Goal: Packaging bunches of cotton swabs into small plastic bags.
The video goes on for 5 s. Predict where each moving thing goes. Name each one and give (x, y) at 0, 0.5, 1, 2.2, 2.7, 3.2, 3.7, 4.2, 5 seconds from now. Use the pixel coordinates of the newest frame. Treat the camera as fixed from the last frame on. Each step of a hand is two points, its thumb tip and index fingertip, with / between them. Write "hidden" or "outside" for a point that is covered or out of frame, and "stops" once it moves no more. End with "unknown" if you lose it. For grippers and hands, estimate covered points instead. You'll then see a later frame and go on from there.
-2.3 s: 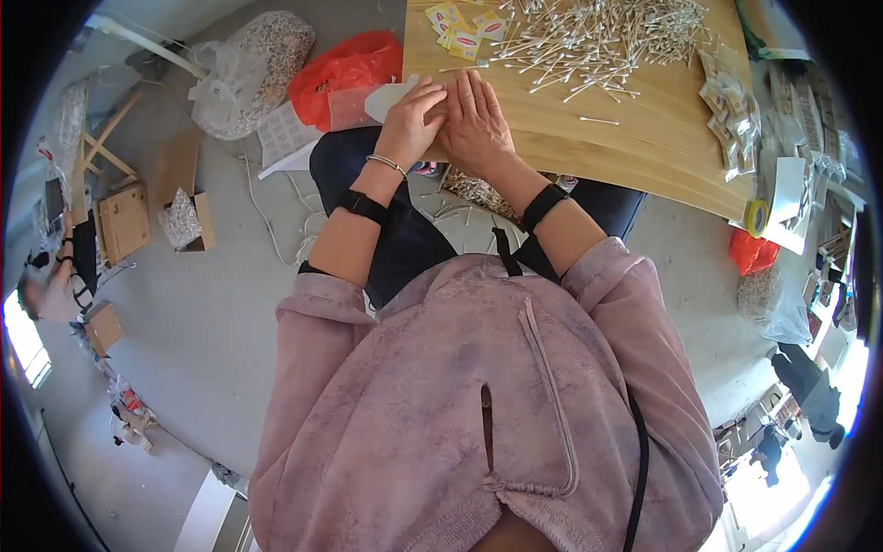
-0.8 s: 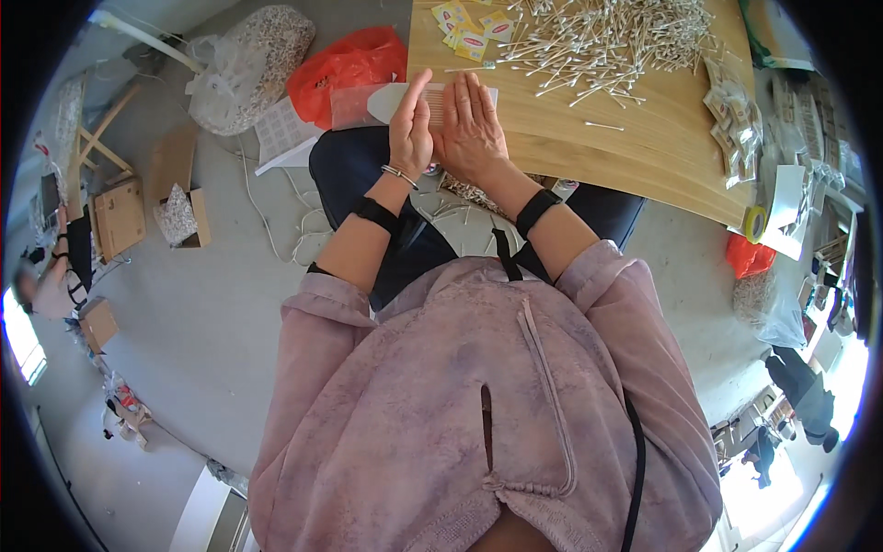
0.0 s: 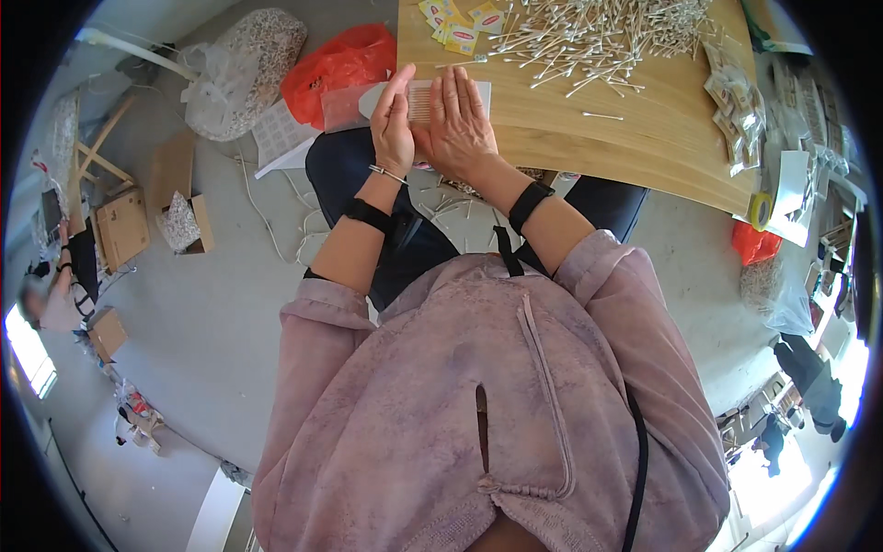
small clear plastic bag: (348, 106) (348, 106) hidden (355, 107) (373, 105) (381, 98) (393, 102) stops
bunch of cotton swabs: (425, 103) (421, 104) (414, 101) (391, 105) (374, 107) (379, 100) (395, 102) stops
yellow label card: (462, 40) (462, 40) (462, 40) (462, 40) (462, 40) (462, 40) (459, 37) (467, 36) (408, 93)
left hand: (402, 91)/(409, 70) (397, 92)/(404, 71) (383, 121)/(381, 72) (343, 85)/(347, 80) (367, 81)/(382, 92) (379, 83)/(385, 90) (382, 82)/(386, 96) stops
right hand: (414, 128)/(439, 79) (411, 129)/(435, 81) (409, 126)/(431, 76) (384, 130)/(404, 78) (376, 133)/(395, 79) (379, 133)/(388, 80) (457, 53)/(472, 30) (467, 49)/(480, 31) (421, 87)/(430, 90)

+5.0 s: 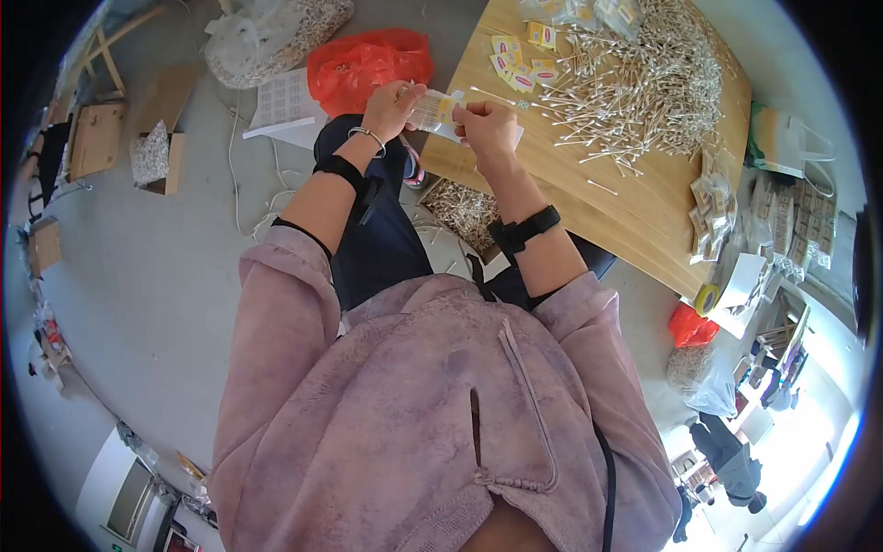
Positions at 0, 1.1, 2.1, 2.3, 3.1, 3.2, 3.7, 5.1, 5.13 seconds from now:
small clear plastic bag: (430, 110) (429, 110) (405, 103) stops
yellow label card: (450, 109) (430, 109) (422, 107) stops
left hand: (424, 86)/(419, 99) (428, 85)/(424, 102) (484, 139)/(488, 132) (489, 146)/(493, 143) (494, 156)/(503, 131) (494, 156)/(504, 129) (496, 154)/(505, 116) (497, 156)/(511, 130) (498, 155)/(511, 128)
right hand: (455, 108)/(459, 114) (436, 114)/(445, 118) (501, 153)/(507, 148) (568, 175)/(574, 165) (552, 145)/(566, 130) (543, 141)/(553, 135) (537, 149)/(542, 132) (578, 157)/(577, 155) (579, 159)/(579, 156)

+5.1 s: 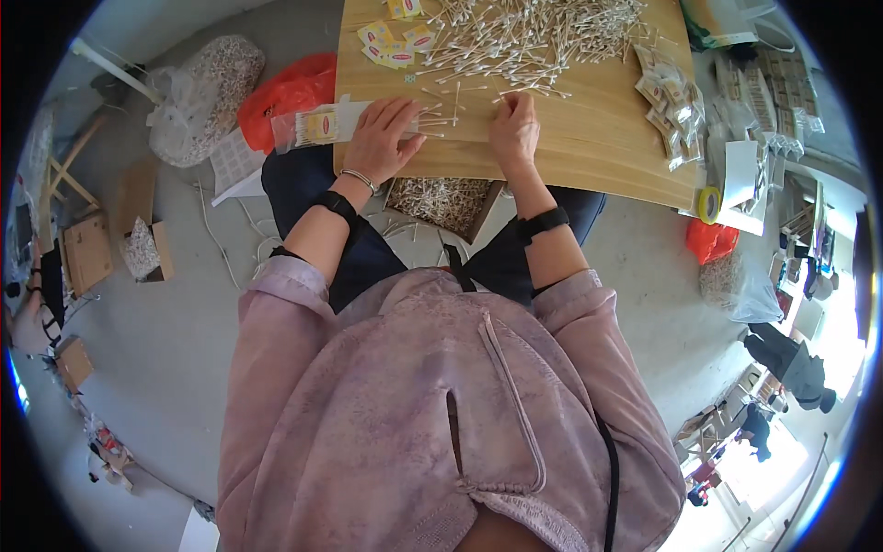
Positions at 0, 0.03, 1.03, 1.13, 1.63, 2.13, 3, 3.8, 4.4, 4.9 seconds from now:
right hand: (503, 105)/(503, 103) (505, 106)/(504, 104) (436, 115)/(433, 109) (437, 109)/(431, 101) (443, 93)/(445, 86) (480, 101)/(470, 84) (447, 98)/(448, 94) (467, 85)/(468, 80) (472, 87)/(467, 77) (433, 94)/(431, 91)

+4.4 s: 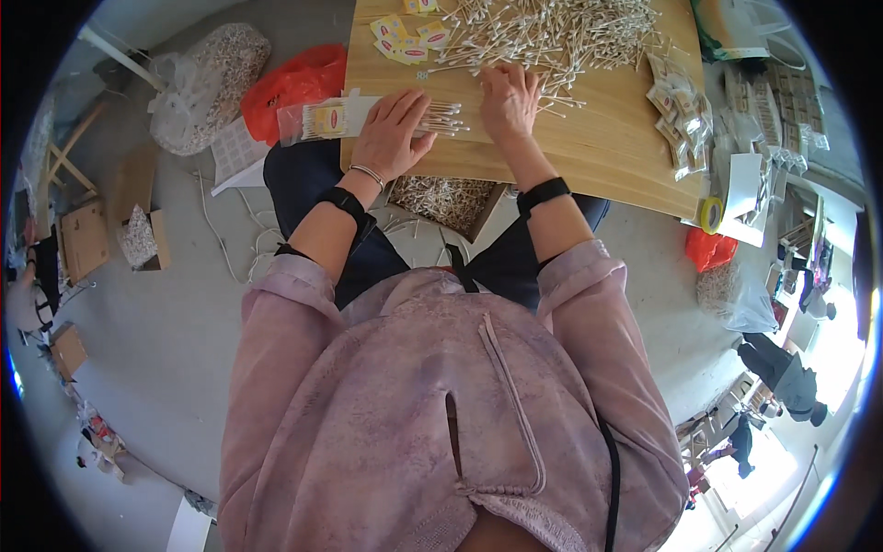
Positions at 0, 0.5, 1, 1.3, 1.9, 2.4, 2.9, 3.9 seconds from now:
right hand: (484, 87)/(479, 77) (444, 92)/(443, 89) (466, 124)/(460, 119) (463, 118)/(460, 111) (479, 113)/(481, 107) (516, 152)/(512, 142) (490, 96)/(493, 92) (510, 134)/(515, 130)

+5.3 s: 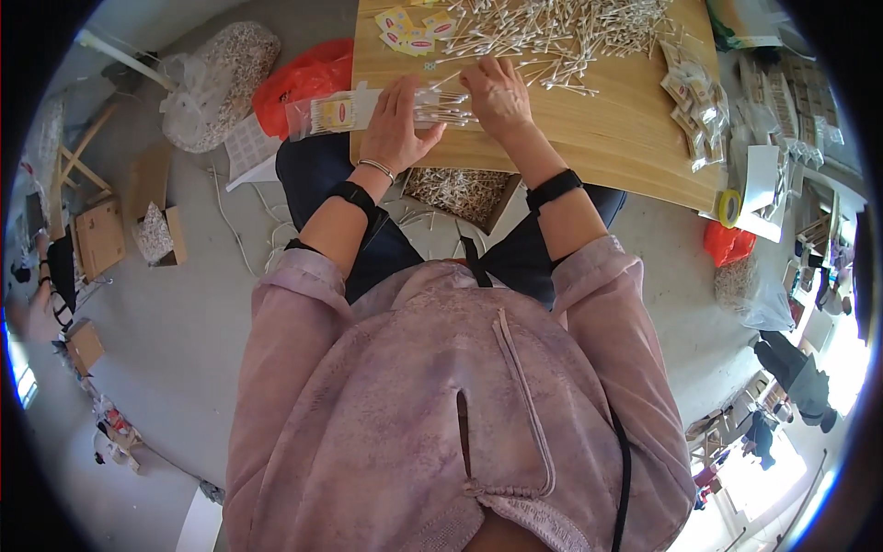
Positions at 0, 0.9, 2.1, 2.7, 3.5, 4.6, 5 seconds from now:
bunch of cotton swabs: (439, 109) (431, 106) (417, 103) (416, 105) (431, 106) (423, 106) (415, 107)
left hand: (439, 125)/(414, 78) (437, 127)/(416, 76) (400, 104)/(393, 75) (394, 103)/(391, 75) (401, 99)/(395, 74) (392, 91)/(399, 71) (388, 91)/(395, 70)
right hand: (469, 87)/(467, 80) (432, 127)/(447, 81) (420, 126)/(436, 77) (422, 133)/(428, 84) (449, 100)/(478, 66) (453, 81)/(448, 65) (446, 83)/(434, 72)

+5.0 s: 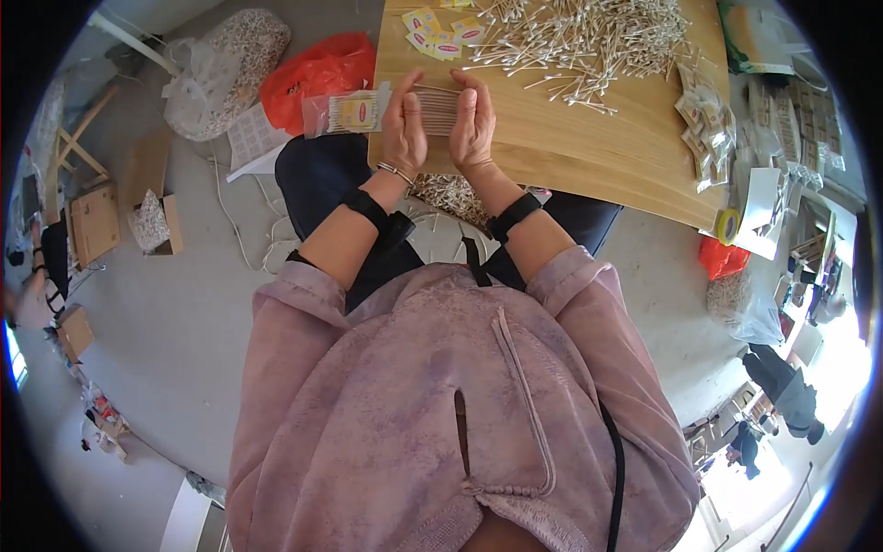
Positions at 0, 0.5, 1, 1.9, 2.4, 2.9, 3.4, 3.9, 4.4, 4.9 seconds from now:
left hand: (412, 92)/(419, 71) (412, 88)/(425, 71) (386, 86)/(407, 71) (400, 90)/(415, 71) (398, 89)/(417, 74) (391, 88)/(411, 73) (380, 88)/(398, 75) (434, 157)/(435, 128) stops
right hand: (472, 89)/(458, 76) (469, 91)/(455, 78) (449, 108)/(465, 77) (429, 122)/(437, 86) (463, 93)/(455, 77) (465, 96)/(465, 78) (429, 142)/(452, 88) (436, 132)/(453, 85) stops

